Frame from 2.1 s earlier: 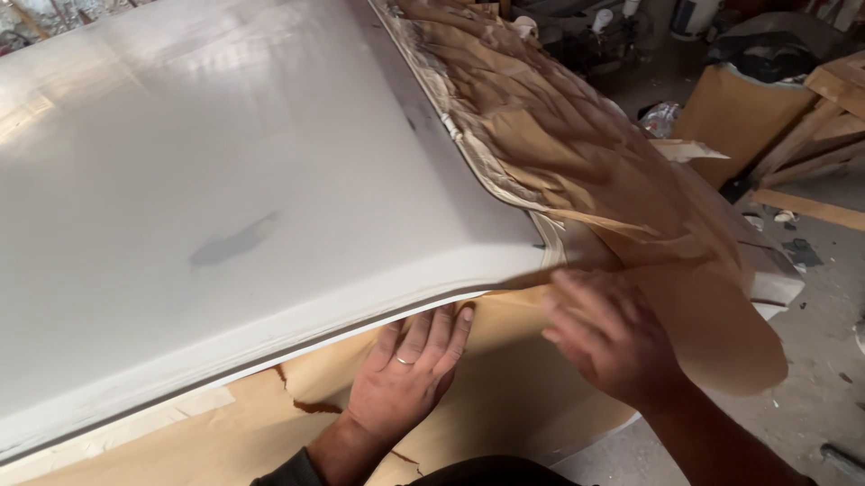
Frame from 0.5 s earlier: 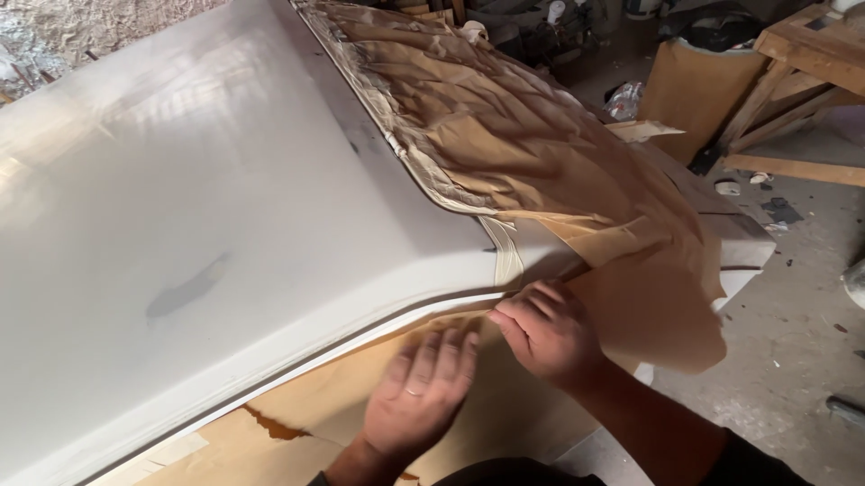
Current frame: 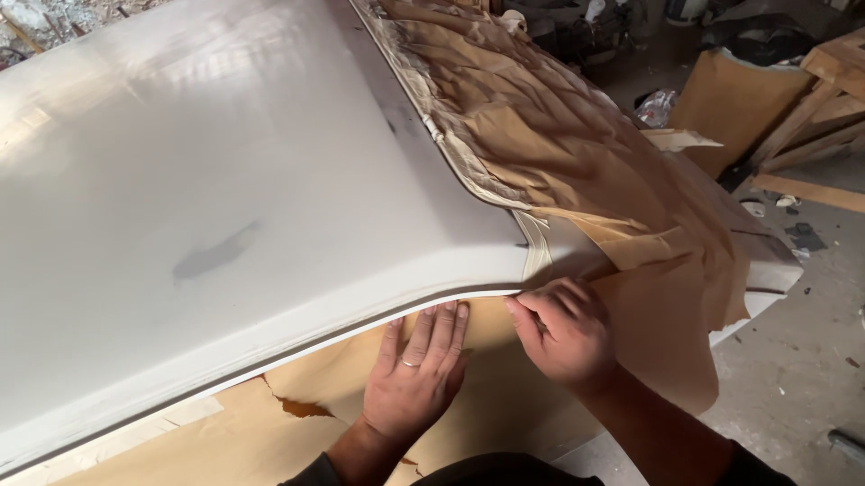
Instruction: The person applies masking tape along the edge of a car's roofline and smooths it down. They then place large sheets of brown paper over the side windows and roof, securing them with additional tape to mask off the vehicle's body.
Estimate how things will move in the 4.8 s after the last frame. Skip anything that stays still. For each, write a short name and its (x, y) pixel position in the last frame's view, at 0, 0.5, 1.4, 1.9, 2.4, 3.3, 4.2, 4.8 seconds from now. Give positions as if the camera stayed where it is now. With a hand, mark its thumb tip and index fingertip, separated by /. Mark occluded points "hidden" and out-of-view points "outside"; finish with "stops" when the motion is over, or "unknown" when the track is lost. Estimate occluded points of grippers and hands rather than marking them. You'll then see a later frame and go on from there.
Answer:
smooth brown masking paper sheet: (503, 378) (514, 376) (522, 374) (525, 377) stops
left hand: (462, 352)/(463, 309) (480, 339)/(479, 300) (475, 337)/(475, 299) (486, 340)/(493, 299) (520, 328)/(524, 303) (498, 330)/(512, 303) (498, 331)/(521, 295) (496, 334)/(515, 298)
right hand: (509, 301)/(521, 301) (542, 310)/(550, 304) (559, 322)/(578, 292) (541, 307)/(546, 304) (548, 321)/(551, 320) (544, 308)/(554, 303) (548, 333)/(537, 317) (539, 316)/(529, 305)

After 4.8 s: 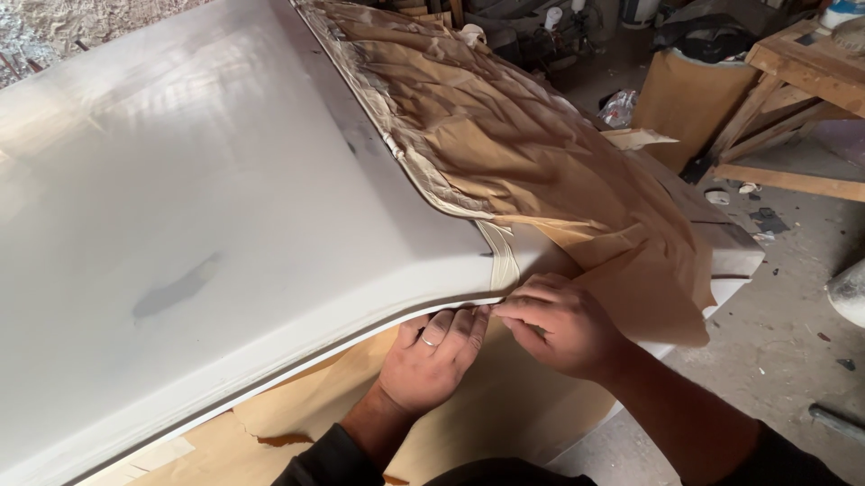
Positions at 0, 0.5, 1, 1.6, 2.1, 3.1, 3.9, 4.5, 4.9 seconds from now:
right hand: (507, 317)/(497, 307) (507, 308)/(516, 301) (515, 305)/(517, 294) (523, 312)/(525, 310) (520, 316)/(507, 305) (528, 347)/(527, 338) (513, 315)/(514, 307) (522, 300)/(534, 279) (538, 335)/(558, 315)

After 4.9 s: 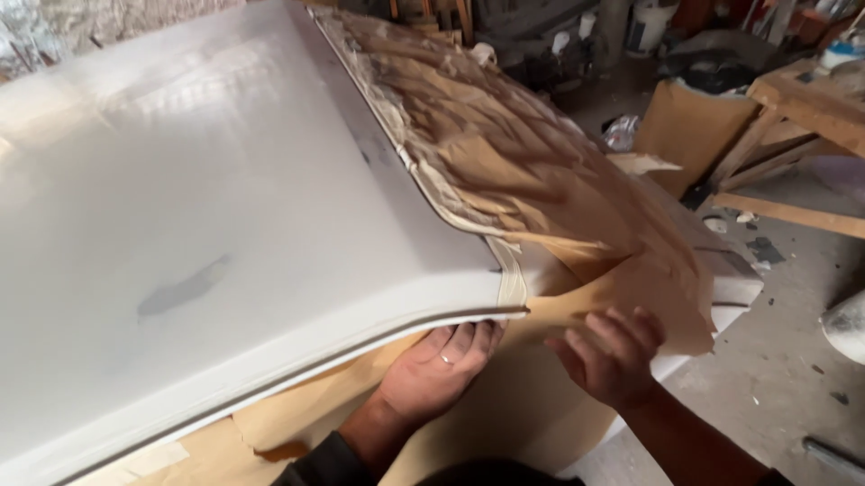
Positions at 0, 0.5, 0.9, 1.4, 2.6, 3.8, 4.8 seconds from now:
smooth brown masking paper sheet: (514, 389) (520, 380) (521, 378) (523, 375) (523, 375) (477, 386) (497, 378)
left hand: (477, 349)/(492, 307) (477, 350)/(493, 311) (479, 350)/(495, 308) (476, 349)/(490, 306) (477, 355)/(496, 316) (376, 427)/(391, 378) (379, 412)/(370, 367)
right hand: (544, 349)/(566, 330) (562, 310)/(594, 266) (580, 275)/(590, 220) (557, 265)/(566, 258) (546, 268)/(533, 224) (461, 405)/(452, 383) (447, 385)/(437, 351)

